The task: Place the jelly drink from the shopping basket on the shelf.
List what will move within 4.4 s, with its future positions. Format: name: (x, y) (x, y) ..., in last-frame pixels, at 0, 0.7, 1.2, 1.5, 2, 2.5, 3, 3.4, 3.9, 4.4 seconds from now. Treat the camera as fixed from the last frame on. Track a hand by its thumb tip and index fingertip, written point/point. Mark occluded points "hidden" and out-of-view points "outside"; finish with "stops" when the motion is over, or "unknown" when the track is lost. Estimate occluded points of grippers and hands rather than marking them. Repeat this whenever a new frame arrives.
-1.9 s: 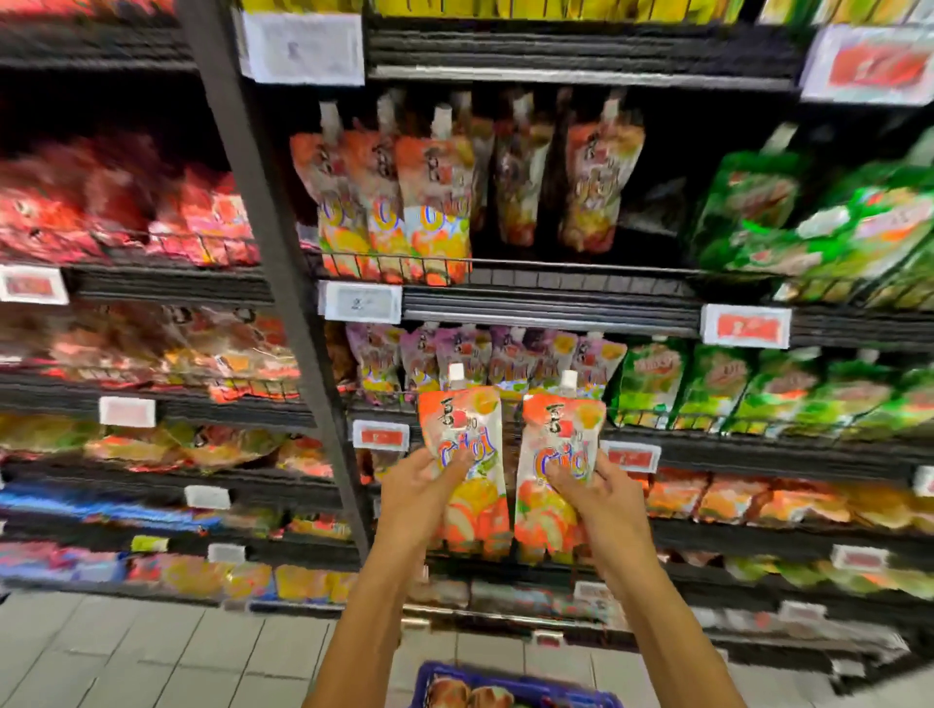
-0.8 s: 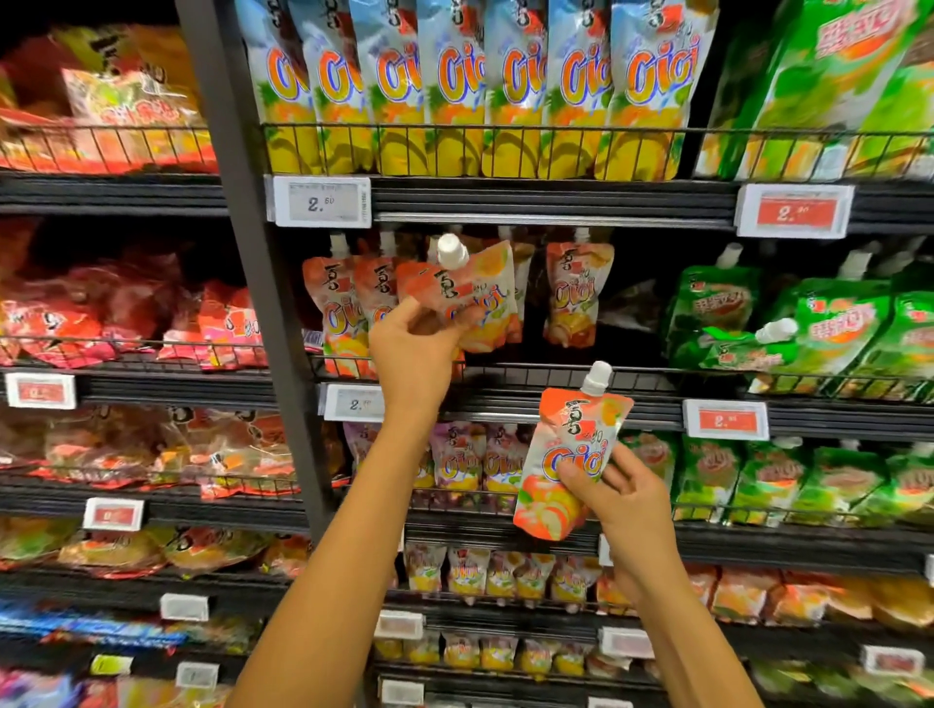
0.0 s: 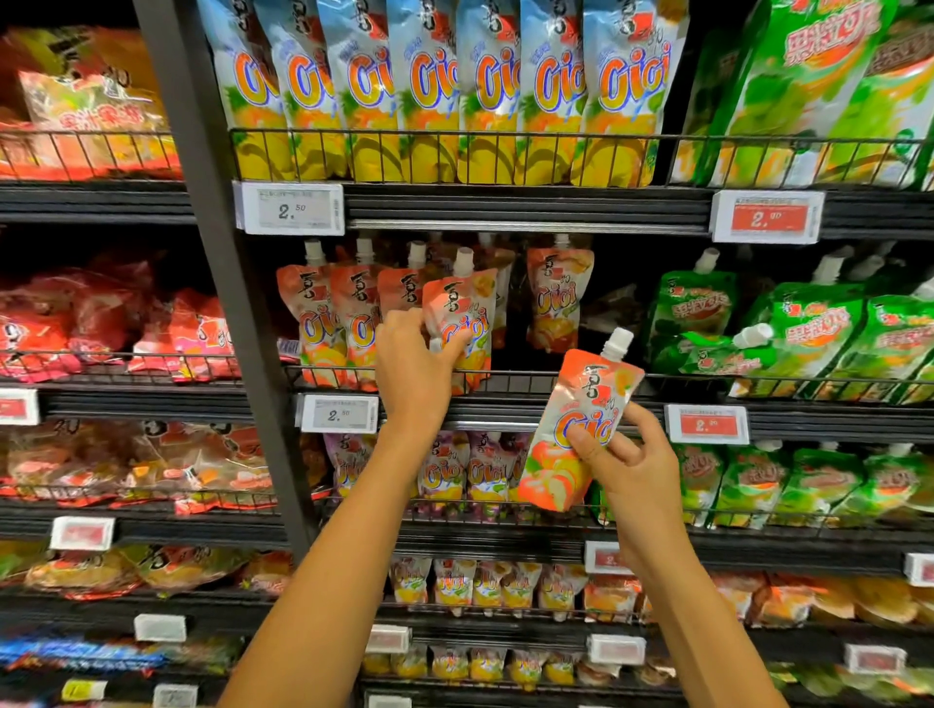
orange jelly drink pouch: (579, 428) (547, 308) (507, 324) (546, 304) stops
orange jelly drink pouch: hidden hidden hidden hidden outside outside outside outside outside (536, 686)
left hand: (468, 328)/(438, 341) (462, 327)/(425, 331) (456, 321)/(423, 322) (453, 334)/(426, 339) (519, 497)/(508, 508) outside outside outside outside outside/(539, 706)
right hand: (572, 428)/(599, 398) (553, 314)/(570, 283) (518, 323)/(534, 323) (552, 346)/(554, 316) (625, 580)/(612, 568) outside outside outside outside outside/(596, 684)

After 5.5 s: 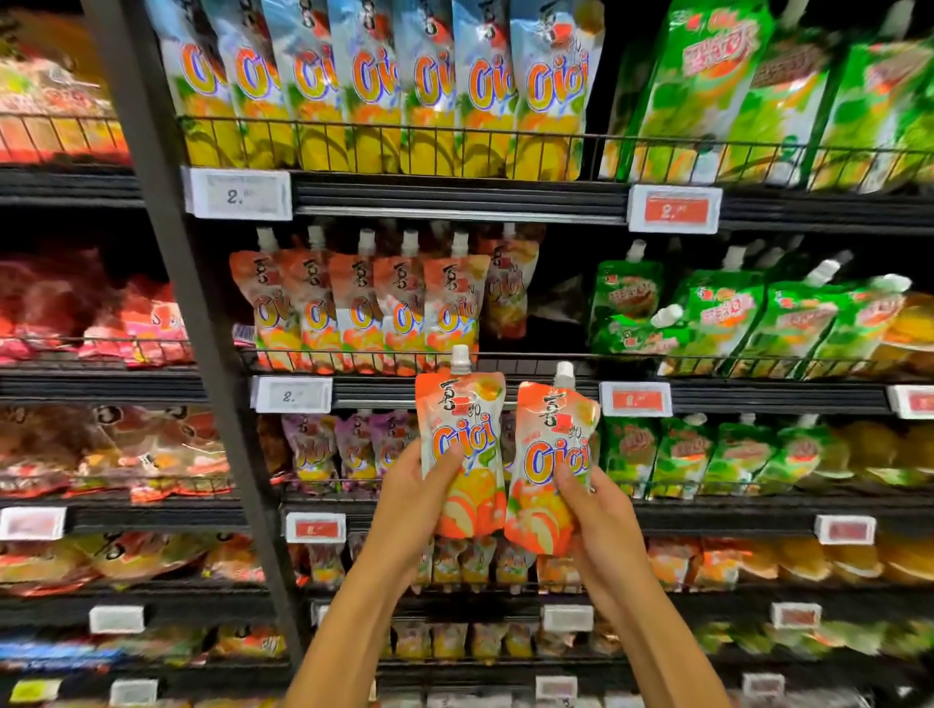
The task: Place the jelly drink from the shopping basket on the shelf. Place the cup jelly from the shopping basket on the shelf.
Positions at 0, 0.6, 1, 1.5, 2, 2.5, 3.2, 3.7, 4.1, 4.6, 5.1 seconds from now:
orange jelly drink pouch: (463, 453) (489, 284) (496, 307) (490, 308) (486, 306) (486, 306) hidden hidden hidden hidden hidden
orange jelly drink pouch: (550, 464) (592, 424) (597, 415) (572, 313) (537, 305) (533, 308) hidden hidden hidden hidden hidden
left hand: (463, 443)/(467, 431) (494, 292)/(476, 283) (506, 317)/(493, 325) (479, 308)/(459, 312) (464, 324)/(454, 333) (470, 330)/(466, 339) outside outside outside outside outside
right hand: (554, 466)/(539, 450) (592, 439)/(607, 404) (599, 428)/(615, 395) (577, 331)/(574, 304) (555, 308)/(548, 305) (565, 342)/(563, 309) outside outside outside outside outside

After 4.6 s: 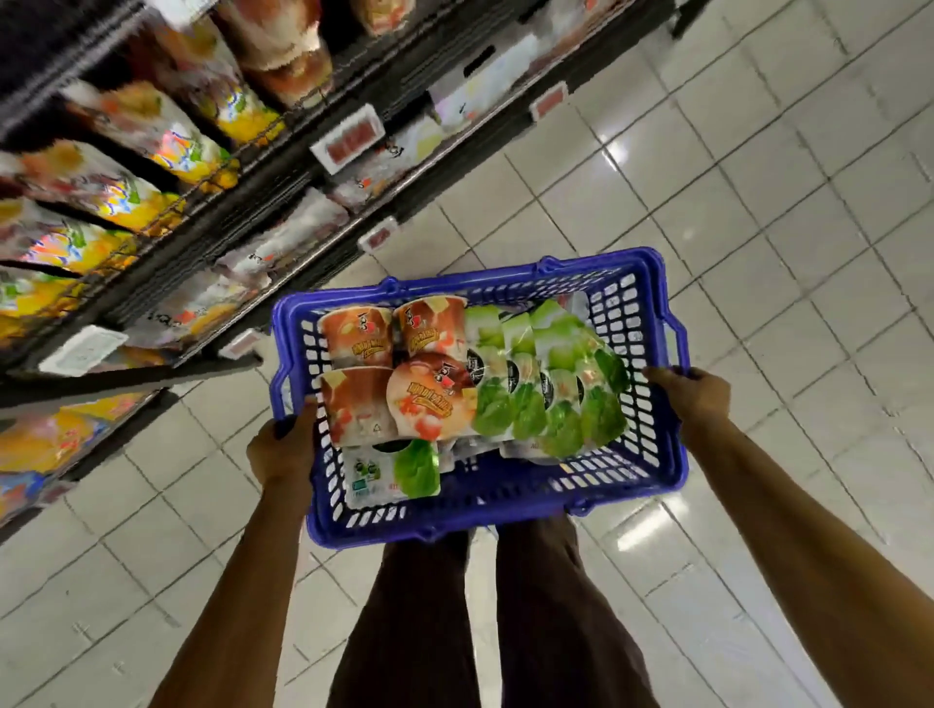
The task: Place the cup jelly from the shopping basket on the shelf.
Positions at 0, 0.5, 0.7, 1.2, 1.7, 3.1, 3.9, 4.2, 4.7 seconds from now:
blue shopping basket: (479, 397) outside outside outside outside outside outside outside outside
orange jelly cup: (358, 404) (358, 404) (358, 404) (358, 404) (358, 404) (358, 404) (358, 404) (358, 404) outside
orange jelly cup: (432, 397) (432, 397) (432, 397) (432, 397) (432, 397) (432, 397) (432, 397) (432, 397) outside
left hand: (310, 394)/(306, 427) (742, 253)/(574, 289) outside/(797, 176) outside outside outside outside outside outside
right hand: (640, 369)/(658, 375) outside outside outside outside outside outside outside outside

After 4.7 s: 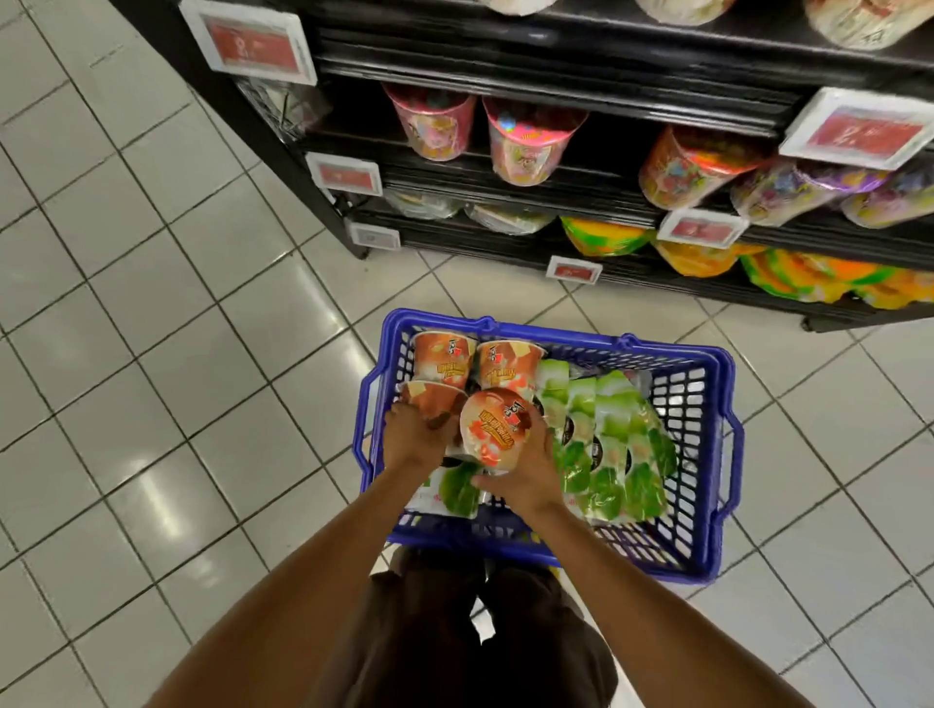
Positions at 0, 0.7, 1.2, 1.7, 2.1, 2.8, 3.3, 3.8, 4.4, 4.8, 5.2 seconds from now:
orange jelly cup: (433, 409) (459, 360) hidden hidden hidden hidden hidden hidden hidden hidden hidden
orange jelly cup: (498, 428) (711, 457) hidden hidden hidden hidden hidden hidden hidden hidden hidden
left hand: (457, 416)/(416, 407) (486, 382)/(464, 355) unknown
right hand: (472, 479)/(526, 403) (739, 439)/(681, 403) unknown

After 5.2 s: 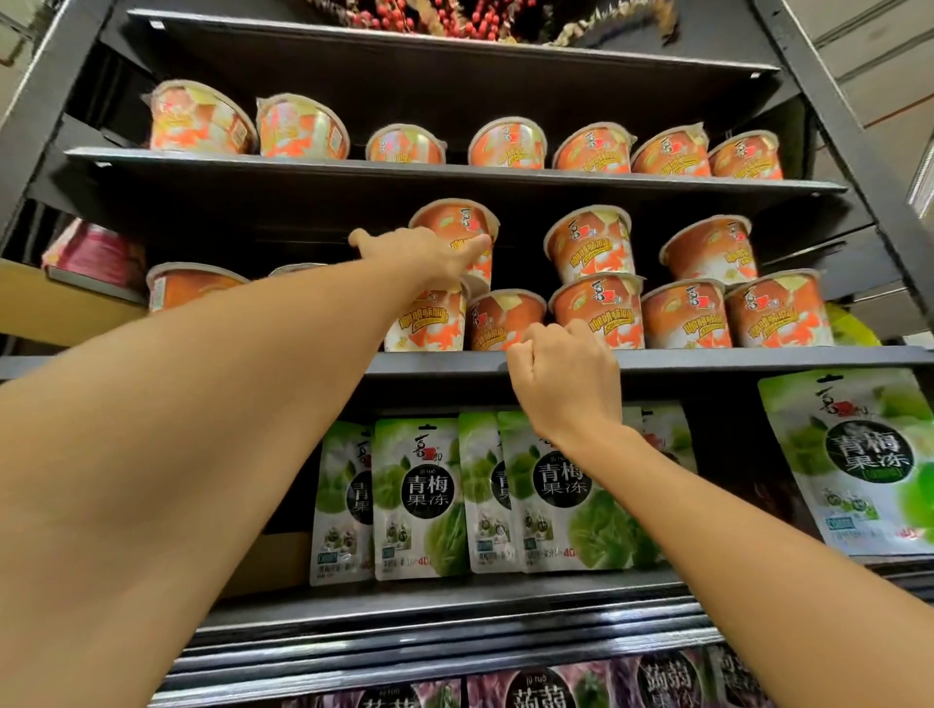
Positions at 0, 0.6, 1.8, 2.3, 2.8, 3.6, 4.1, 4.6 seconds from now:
left hand: (485, 239)/(415, 264) (463, 223)/(405, 248) unknown

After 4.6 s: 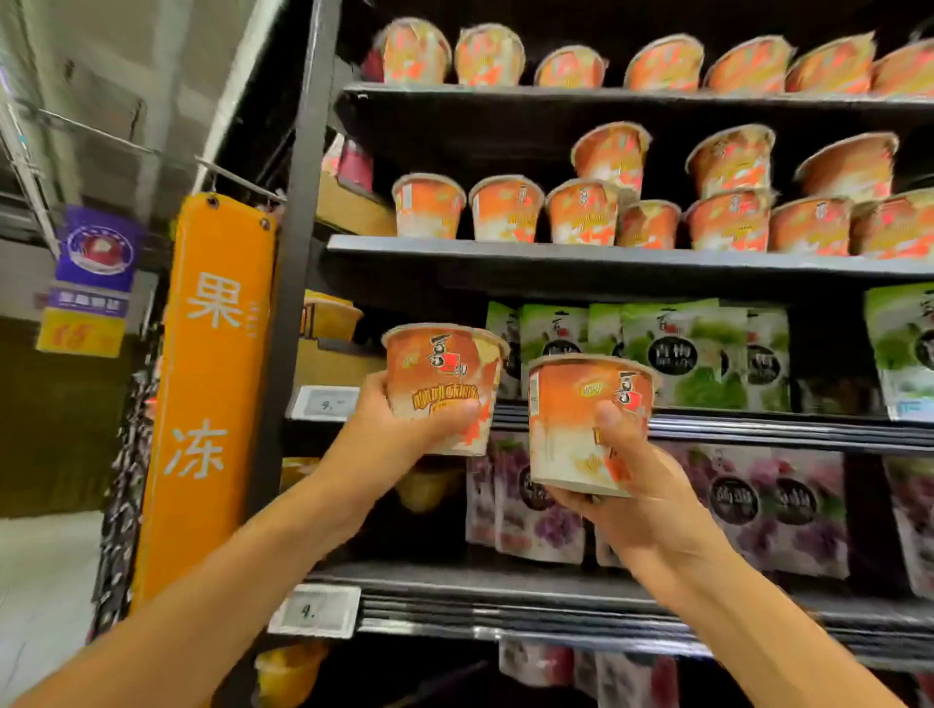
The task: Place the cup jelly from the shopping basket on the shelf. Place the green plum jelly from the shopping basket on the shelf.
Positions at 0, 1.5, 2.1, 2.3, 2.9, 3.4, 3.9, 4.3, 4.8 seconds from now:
orange jelly cup: (444, 388) (469, 178) (454, 109) (460, 118) (461, 145) (462, 143) hidden hidden hidden
orange jelly cup: (588, 423) (539, 130) (533, 147) (533, 147) (533, 147) (533, 147) hidden hidden hidden
left hand: (479, 409)/(430, 371) (492, 181)/(473, 190) (489, 103)/(453, 122) (494, 115)/(447, 129) (474, 149)/(426, 178) (469, 176)/(445, 174) (497, 326)/(491, 342) outside outside
right hand: (598, 415)/(564, 407) (516, 126)/(572, 128) (551, 199)/(560, 235) (549, 208)/(558, 239) (548, 206)/(555, 239) (558, 215)/(560, 241) (578, 351)/(559, 343) outside outside

